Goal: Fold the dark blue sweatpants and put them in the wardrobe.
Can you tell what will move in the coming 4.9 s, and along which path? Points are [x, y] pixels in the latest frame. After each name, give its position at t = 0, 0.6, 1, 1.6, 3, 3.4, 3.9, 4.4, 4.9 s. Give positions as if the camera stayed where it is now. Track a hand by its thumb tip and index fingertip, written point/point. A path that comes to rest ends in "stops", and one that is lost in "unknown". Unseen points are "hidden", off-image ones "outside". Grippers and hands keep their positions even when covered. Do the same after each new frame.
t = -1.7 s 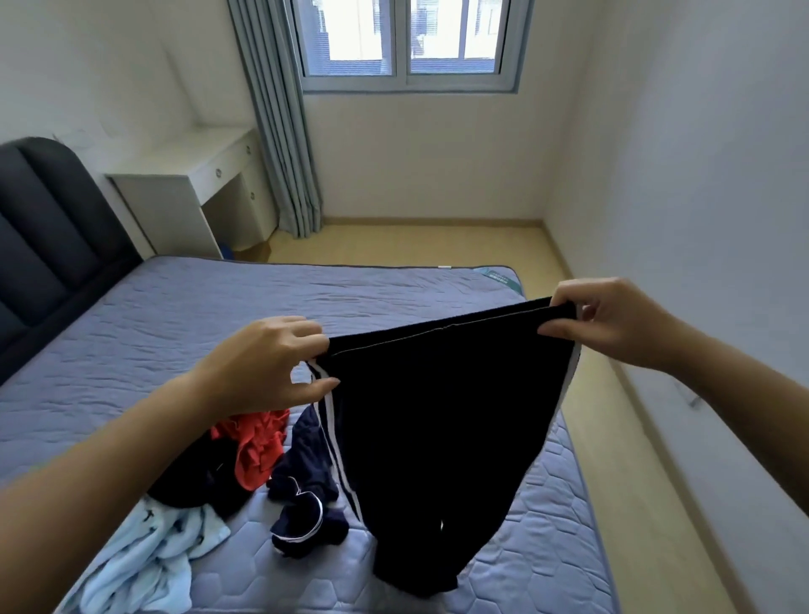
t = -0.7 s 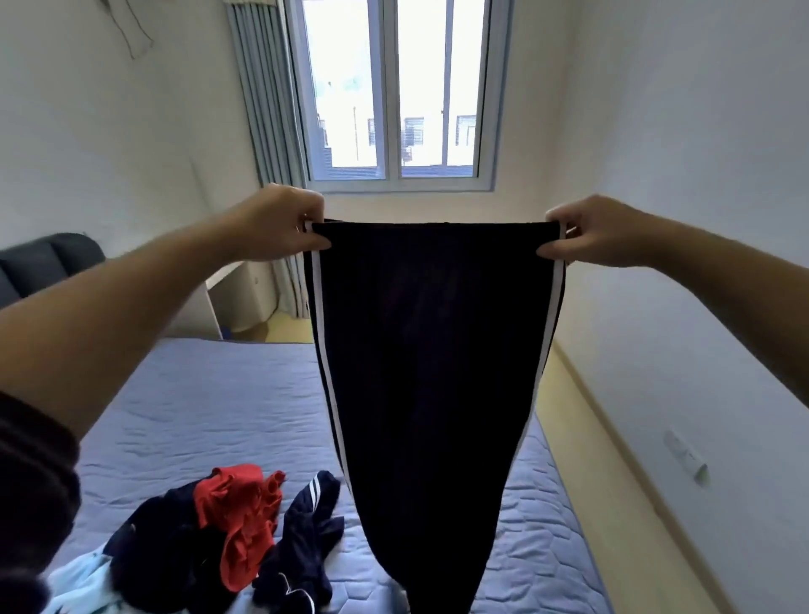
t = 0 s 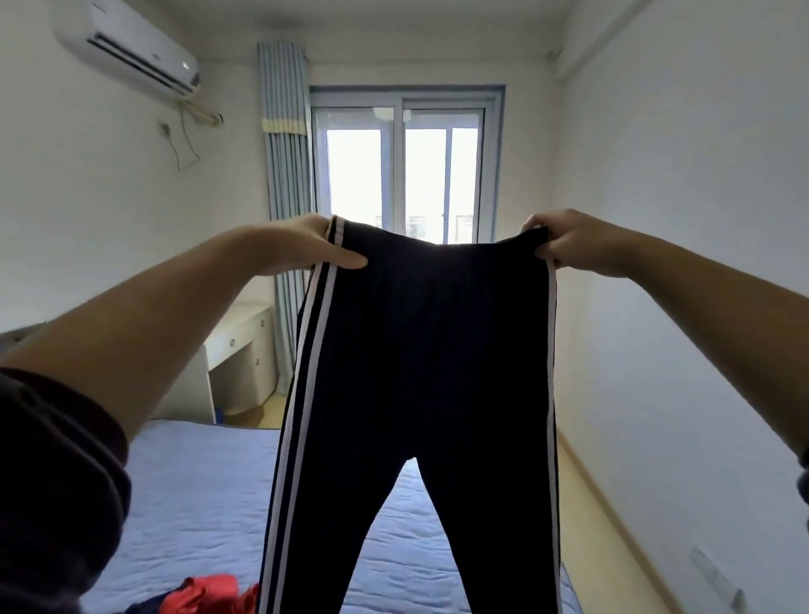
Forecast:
dark blue sweatpants with white side stripes: [417, 411] [420, 420] [421, 430] [420, 565] [448, 599] [450, 593] [458, 600] [468, 583] [447, 526]
left hand: [361, 269]/[365, 262] [352, 252]/[354, 271] [357, 286]/[345, 296] [424, 435]/[418, 438] [404, 513]/[390, 474] [405, 509]/[400, 482] [409, 501]/[406, 500] [415, 479]/[404, 476] [411, 409]/[398, 376]
right hand: [536, 257]/[521, 252] [535, 280]/[525, 281] [501, 294]/[496, 299] [432, 433]/[441, 432] [484, 497]/[480, 466] [485, 484]/[487, 458] [504, 490]/[495, 464] [518, 473]/[526, 469] [499, 400]/[515, 395]

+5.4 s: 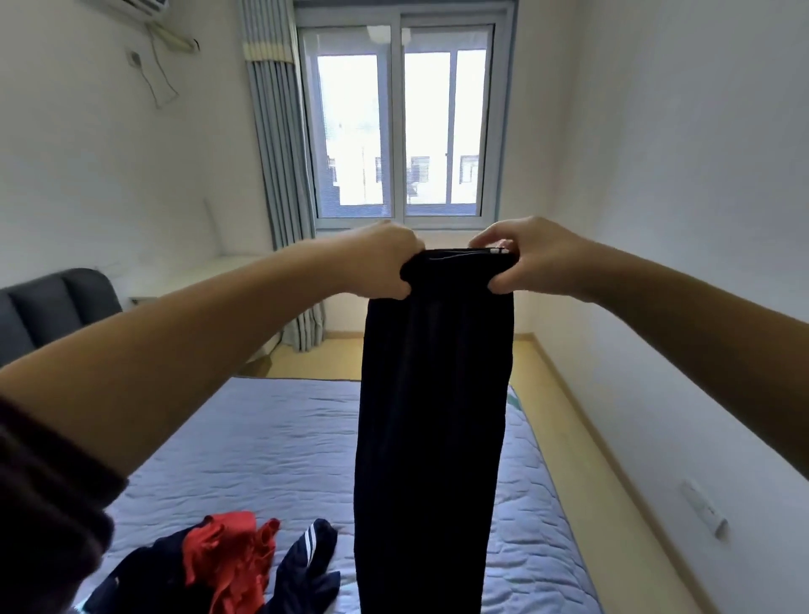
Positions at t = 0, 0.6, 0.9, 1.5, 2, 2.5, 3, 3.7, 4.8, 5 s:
dark blue sweatpants with white side stripes: [432, 443] [461, 368] [470, 404] [470, 389] [443, 313] [459, 341] [446, 577] outside outside outside
left hand: [408, 280]/[409, 269] [432, 201]/[439, 193] [434, 249]/[437, 245] [440, 226]/[443, 238] [437, 171]/[435, 168] [439, 303]/[444, 291] outside outside outside outside
right hand: [489, 292]/[467, 256] [517, 218]/[511, 186] [504, 263]/[497, 243] [512, 241]/[503, 252] [479, 186]/[484, 177] [485, 311]/[484, 296] outside outside outside outside

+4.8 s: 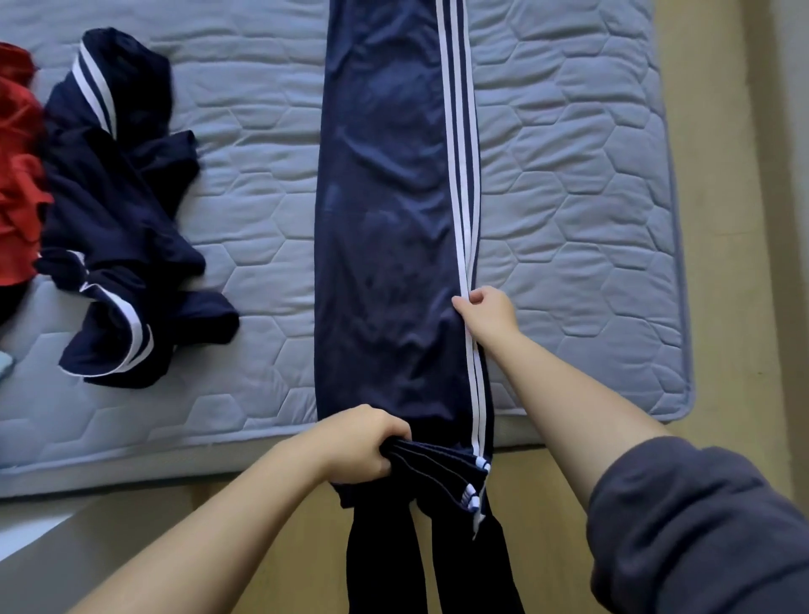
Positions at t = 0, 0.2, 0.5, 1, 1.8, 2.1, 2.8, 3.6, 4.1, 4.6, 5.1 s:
dark blue sweatpants with white side stripes: [394, 266] [412, 267] [412, 264] [410, 255] [413, 179] [417, 177] [415, 212] [409, 408] [412, 430] [423, 452] [419, 398]
left hand: [385, 456]/[405, 456] [397, 457]/[416, 455] [396, 456]/[413, 451] [393, 357]/[403, 343] [394, 231]/[392, 216] [395, 229]/[393, 213] [386, 359]/[393, 333] outside outside outside outside
right hand: [456, 299]/[464, 308] [494, 299]/[500, 307] [471, 261]/[473, 269] [451, 156]/[451, 160] [434, 31]/[436, 41] [457, 37]/[455, 44] [492, 230]/[494, 204] [437, 463]/[423, 457] outside/[457, 593] outside outside

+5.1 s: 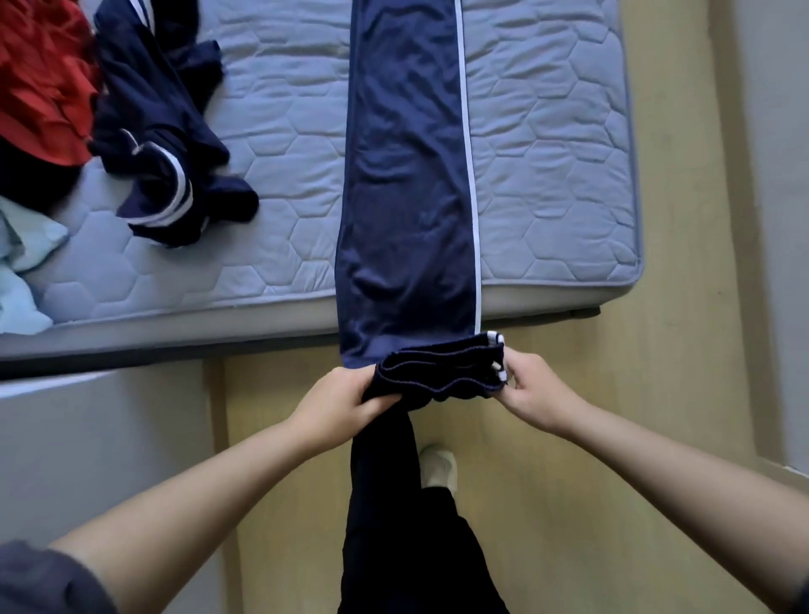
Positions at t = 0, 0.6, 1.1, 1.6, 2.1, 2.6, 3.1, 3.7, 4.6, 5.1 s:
dark blue sweatpants with white side stripes: [408, 203] [407, 83] [410, 120] [414, 115] [420, 193] [424, 95] [417, 101] [412, 107] outside hidden
left hand: [397, 395]/[394, 394] outside [370, 90]/[357, 95] [374, 141]/[364, 148] [369, 290]/[366, 291] [339, 165]/[338, 125] [360, 61]/[339, 56] [368, 104]/[351, 118] outside unknown
right hand: [477, 376]/[477, 379] outside [453, 90]/[462, 102] [460, 119]/[465, 137] [477, 277]/[479, 277] [517, 144]/[493, 128] [471, 57]/[488, 54] [454, 96]/[469, 107] outside unknown

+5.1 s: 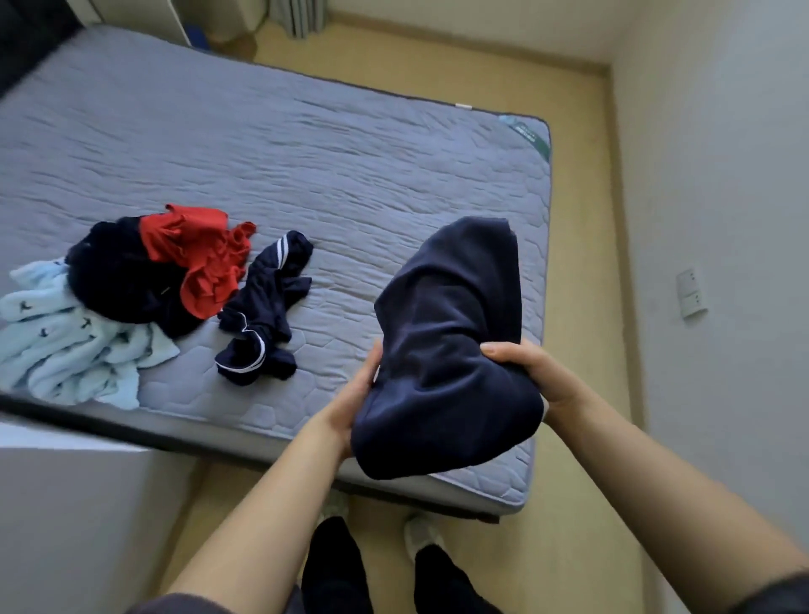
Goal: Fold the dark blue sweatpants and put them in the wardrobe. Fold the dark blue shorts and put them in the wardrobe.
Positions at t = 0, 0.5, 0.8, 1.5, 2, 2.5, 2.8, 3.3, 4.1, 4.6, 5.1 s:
dark blue sweatpants with white side stripes: [449, 354] [215, 567] hidden hidden hidden hidden hidden hidden hidden hidden hidden
left hand: [390, 342]/[428, 358] outside unknown
right hand: [480, 356]/[457, 347] [281, 549]/[259, 527] unknown

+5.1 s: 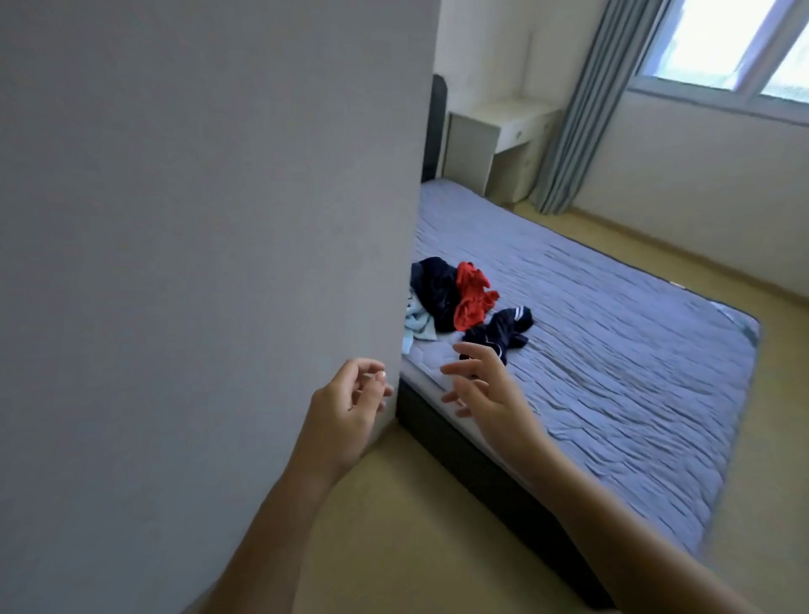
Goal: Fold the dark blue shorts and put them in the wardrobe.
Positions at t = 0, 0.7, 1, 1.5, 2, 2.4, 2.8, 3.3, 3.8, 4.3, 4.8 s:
dark blue shorts (track bottoms) with white side stripes: [499, 333] [499, 333] [499, 333] [495, 342] [523, 388] [516, 396] [524, 415] [518, 406] [592, 338] [724, 215] [770, 197]
left hand: [380, 375]/[390, 377] [487, 330]/[491, 329] [483, 349]/[484, 348] [477, 345]/[468, 342] [504, 376]/[509, 375] [504, 366]/[495, 363] [520, 379]/[520, 372] [530, 375]/[532, 373] [593, 293]/[597, 293] [732, 91]/[730, 85] [768, 60]/[748, 55]
right hand: [456, 377]/[449, 350] [542, 326]/[538, 321] [528, 356]/[528, 357] [502, 352]/[502, 343] [546, 393]/[558, 398] [544, 395]/[542, 397] [561, 399]/[581, 391] [579, 400]/[575, 392] [691, 336]/[697, 335] outside outside

